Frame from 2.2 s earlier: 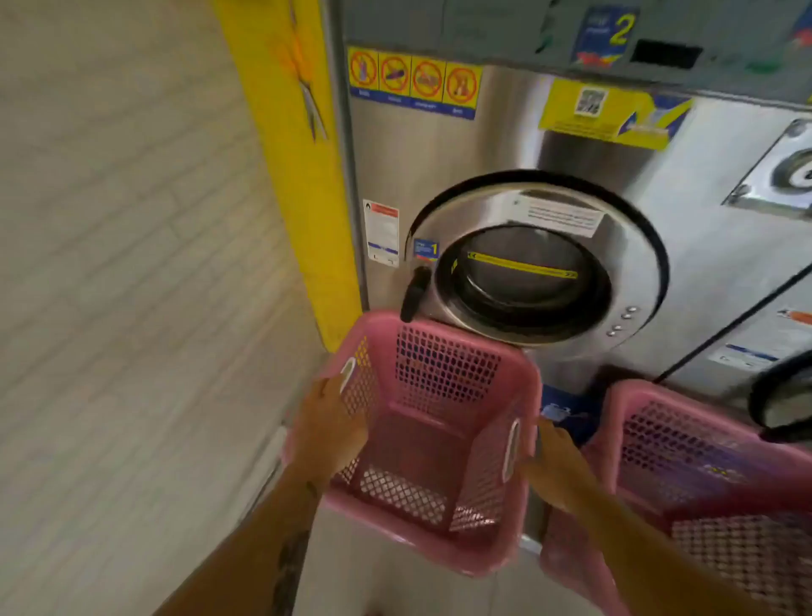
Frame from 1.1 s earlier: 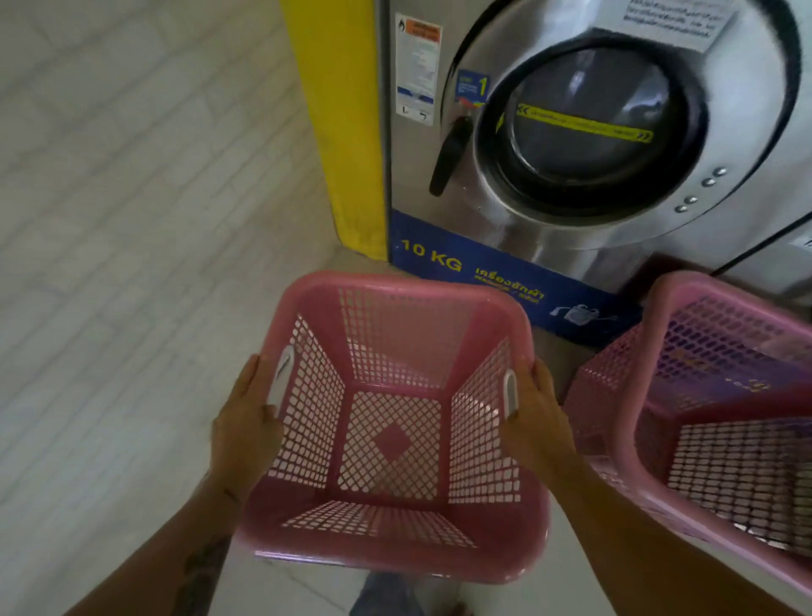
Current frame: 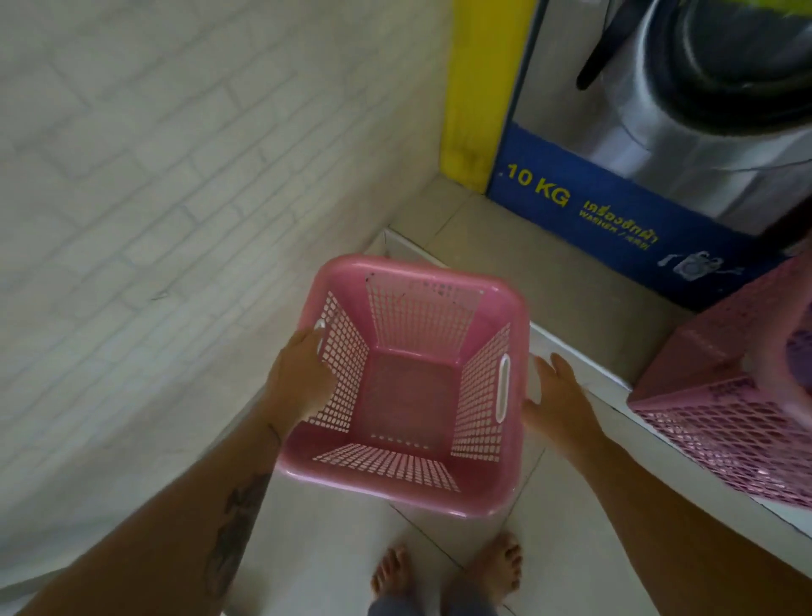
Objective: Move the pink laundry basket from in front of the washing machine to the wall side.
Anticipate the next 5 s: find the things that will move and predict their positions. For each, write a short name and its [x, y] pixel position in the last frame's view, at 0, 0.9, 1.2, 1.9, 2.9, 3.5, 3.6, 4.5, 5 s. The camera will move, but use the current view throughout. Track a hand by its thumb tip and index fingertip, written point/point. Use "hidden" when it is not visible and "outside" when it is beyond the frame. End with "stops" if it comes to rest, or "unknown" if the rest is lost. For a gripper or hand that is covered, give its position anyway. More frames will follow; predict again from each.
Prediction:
pink plastic laundry basket: [409, 385] [382, 346] stops
pink plastic laundry basket: [742, 394] [742, 394] [742, 394] [753, 409] [702, 513] [641, 490] [656, 495] [759, 487] [759, 487]
left hand: [320, 370]/[326, 327] outside outside outside [712, 444]/[728, 417] [603, 463]/[612, 422] [621, 466]/[624, 434] unknown
right hand: [512, 396]/[526, 357] outside outside outside outside outside outside unknown

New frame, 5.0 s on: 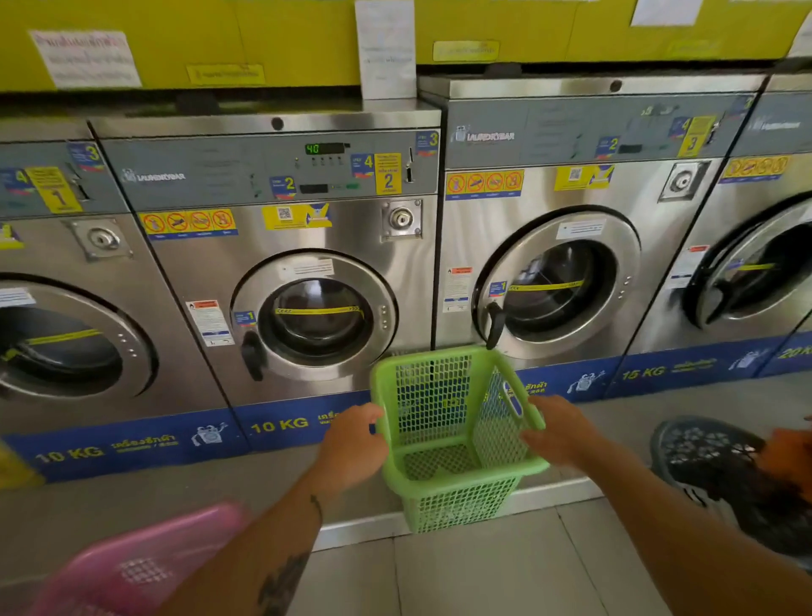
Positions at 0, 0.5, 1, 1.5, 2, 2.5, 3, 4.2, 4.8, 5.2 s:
green plastic laundry basket: [457, 432] [458, 412] [457, 431] [454, 447] [423, 550] [404, 564] [399, 569] hidden [279, 536] [279, 536]
left hand: [377, 438]/[386, 416] [404, 394]/[390, 371] [402, 433]/[389, 397] [380, 449]/[375, 413] [318, 534]/[323, 489] [311, 584]/[306, 540] [316, 587]/[311, 564] outside outside outside
right hand: [524, 437]/[527, 403] [521, 389]/[520, 376] [516, 402]/[514, 378] [520, 426]/[513, 385] [497, 519]/[488, 472] [479, 565]/[471, 511] [448, 559]/[453, 521] outside outside outside

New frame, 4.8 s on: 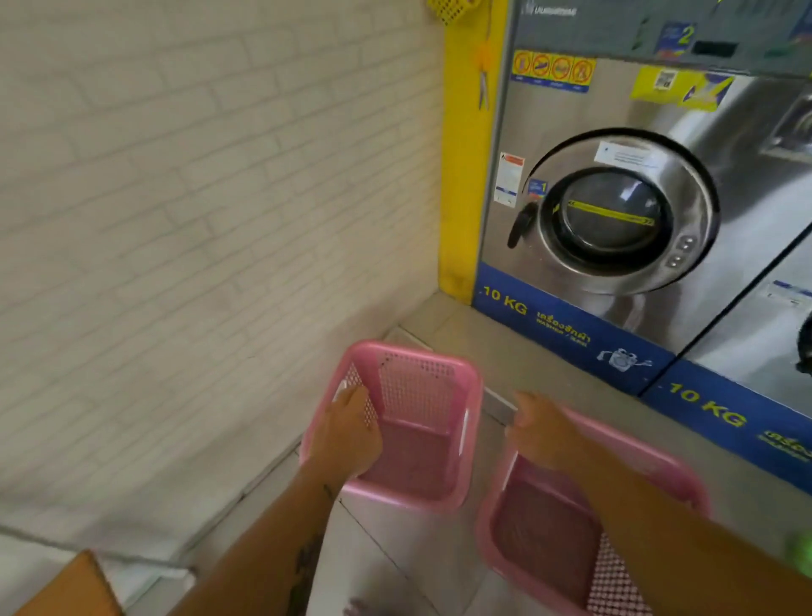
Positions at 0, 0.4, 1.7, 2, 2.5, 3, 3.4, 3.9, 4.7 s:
pink plastic laundry basket: [400, 425] [400, 425] [365, 459] [331, 567] outside hidden hidden hidden outside
left hand: [374, 411]/[375, 389] [359, 400]/[355, 367] [234, 468]/[227, 416] outside unknown
right hand: [510, 428]/[517, 408] [474, 414]/[478, 401] [447, 377]/[427, 331] [398, 439]/[365, 403] outside unknown

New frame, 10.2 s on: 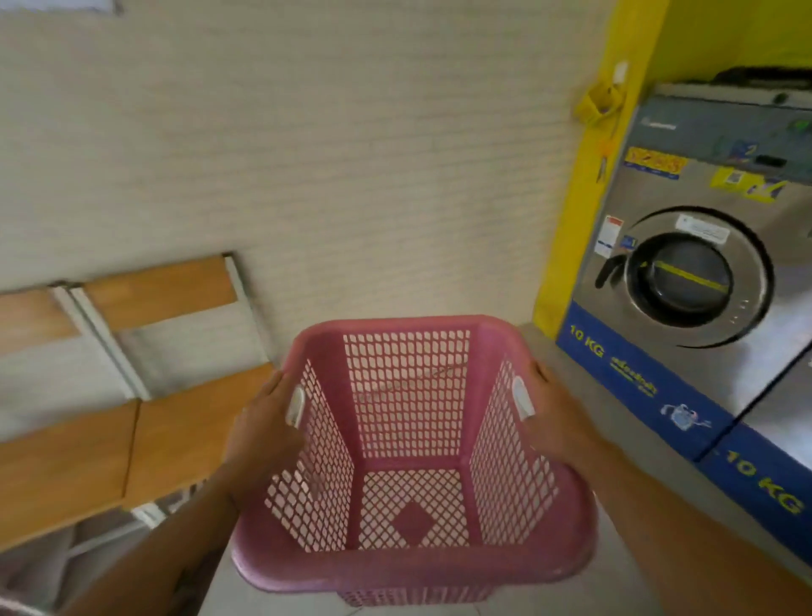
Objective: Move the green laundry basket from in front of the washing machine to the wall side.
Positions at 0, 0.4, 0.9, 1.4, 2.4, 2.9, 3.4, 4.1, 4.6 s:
pink plastic laundry basket: [412, 457] [101, 588] outside outside outside outside outside hidden hidden
left hand: [302, 429]/[305, 360] outside outside outside outside outside outside outside outside
right hand: [525, 416]/[526, 362] [215, 490]/[209, 444] outside outside outside outside outside outside outside

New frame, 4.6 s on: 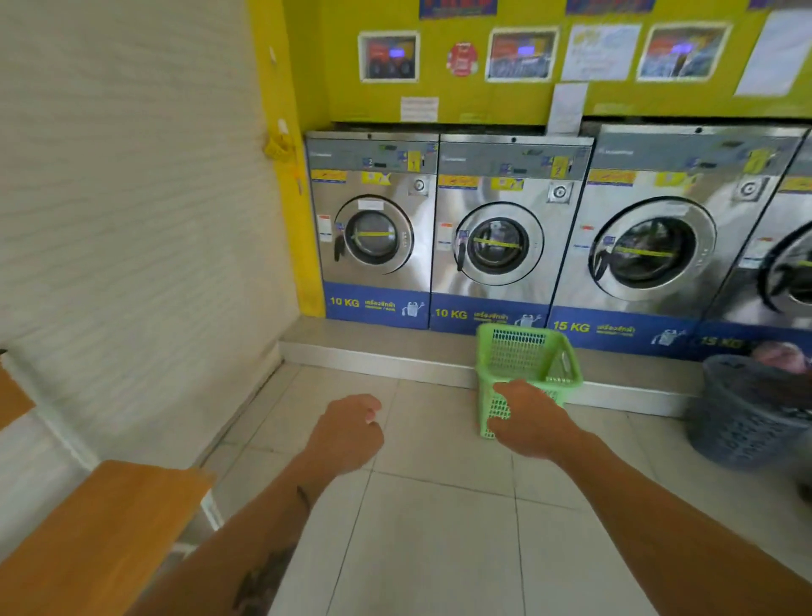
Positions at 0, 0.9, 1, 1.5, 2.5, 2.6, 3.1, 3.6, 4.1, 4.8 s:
green plastic laundry basket: [524, 375] [524, 375] [524, 375] [524, 375] [525, 376] [524, 373] [517, 334] [459, 331] [401, 427] outside
left hand: [369, 427]/[378, 409] [488, 294]/[488, 294] [494, 291]/[493, 287] [502, 303]/[497, 300] [486, 349]/[484, 329] [483, 343]/[480, 325] [479, 306]/[471, 289] [445, 325]/[414, 301] [394, 510]/[333, 453] unknown
right hand: [492, 423]/[498, 397] [561, 295]/[565, 289] [566, 290]/[570, 284] [568, 312]/[570, 303] [566, 360]/[565, 342] [566, 352]/[564, 335] [563, 299]/[554, 281] [502, 280]/[482, 260] [430, 335]/[399, 307] [21, 601]/outside

